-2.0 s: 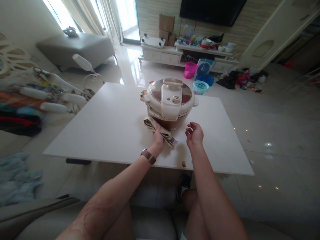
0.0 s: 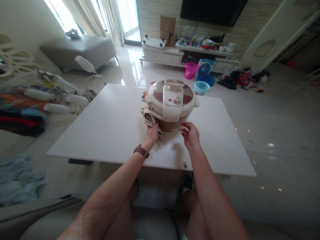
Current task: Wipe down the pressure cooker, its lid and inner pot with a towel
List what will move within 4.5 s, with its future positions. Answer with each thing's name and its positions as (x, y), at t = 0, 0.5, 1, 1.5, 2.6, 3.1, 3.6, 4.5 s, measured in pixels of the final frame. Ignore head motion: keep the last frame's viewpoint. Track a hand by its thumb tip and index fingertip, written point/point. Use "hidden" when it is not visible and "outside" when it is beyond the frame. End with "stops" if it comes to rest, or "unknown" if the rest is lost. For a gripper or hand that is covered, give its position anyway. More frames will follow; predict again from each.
beige patterned towel: (150, 121) (150, 121) (151, 120) (150, 120) (168, 132) (182, 145) (209, 131) (187, 107)
left hand: (157, 123)/(153, 119) (157, 123)/(153, 119) (157, 123)/(153, 118) (157, 123)/(153, 119) (179, 137)/(176, 134) unknown
right hand: (185, 125)/(185, 123) (184, 125)/(184, 123) (188, 125)/(189, 122) (192, 124)/(188, 121) (193, 123)/(189, 123) (195, 135)/(191, 137) (220, 129)/(218, 126) (182, 118)/(184, 117)

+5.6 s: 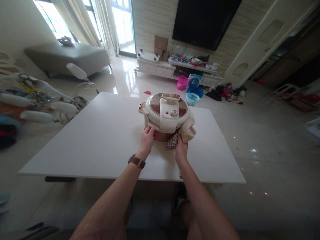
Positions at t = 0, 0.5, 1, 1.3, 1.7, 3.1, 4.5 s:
beige patterned towel: (184, 134) (173, 140) (173, 141) (175, 142) (176, 139) (181, 136) (187, 126)
right hand: (179, 134)/(178, 134) (170, 140)/(169, 138) (172, 140)/(172, 138) (177, 138)/(177, 137) (180, 135)/(180, 134) (177, 136)/(176, 134) (178, 133)/(178, 131)

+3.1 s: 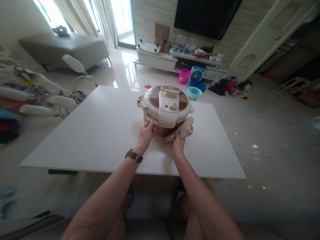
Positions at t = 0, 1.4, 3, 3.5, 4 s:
beige patterned towel: (181, 131) (187, 121) hidden (175, 134) (184, 134)
left hand: (155, 119)/(153, 127) (154, 119)/(154, 127) (145, 125)/(146, 122) unknown

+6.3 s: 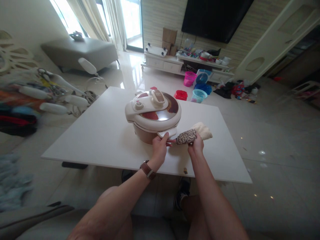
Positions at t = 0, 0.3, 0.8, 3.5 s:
brown and cream pressure cooker: (154, 117) (154, 117) (178, 113) (178, 113)
beige patterned towel: (194, 134) (194, 134) (191, 134) (186, 151)
left hand: (171, 131)/(171, 135) (170, 132)/(170, 136) (138, 143)/(135, 142) (175, 138)/(181, 142)

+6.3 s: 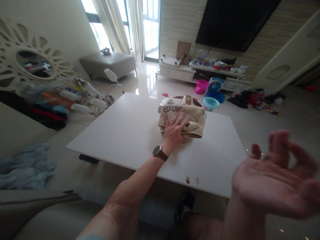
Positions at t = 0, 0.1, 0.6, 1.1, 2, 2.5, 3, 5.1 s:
beige patterned towel: (182, 120) (175, 115) (179, 125) (181, 135) (160, 128) (164, 137) (165, 139) hidden
left hand: (179, 132)/(191, 122) (172, 127)/(180, 114) (176, 138)/(186, 126) (179, 146)/(190, 137) (167, 132)/(167, 132) stops
right hand: (318, 177)/(296, 145) (254, 154)/(245, 140) (202, 145)/(200, 141) (199, 145)/(197, 141) (200, 144)/(196, 140) (200, 144)/(196, 141) (204, 143)/(199, 140) (207, 145)/(202, 143)

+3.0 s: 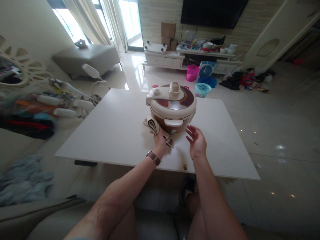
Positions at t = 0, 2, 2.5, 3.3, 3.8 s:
beige patterned towel: (158, 131) hidden (152, 114) (151, 113) hidden

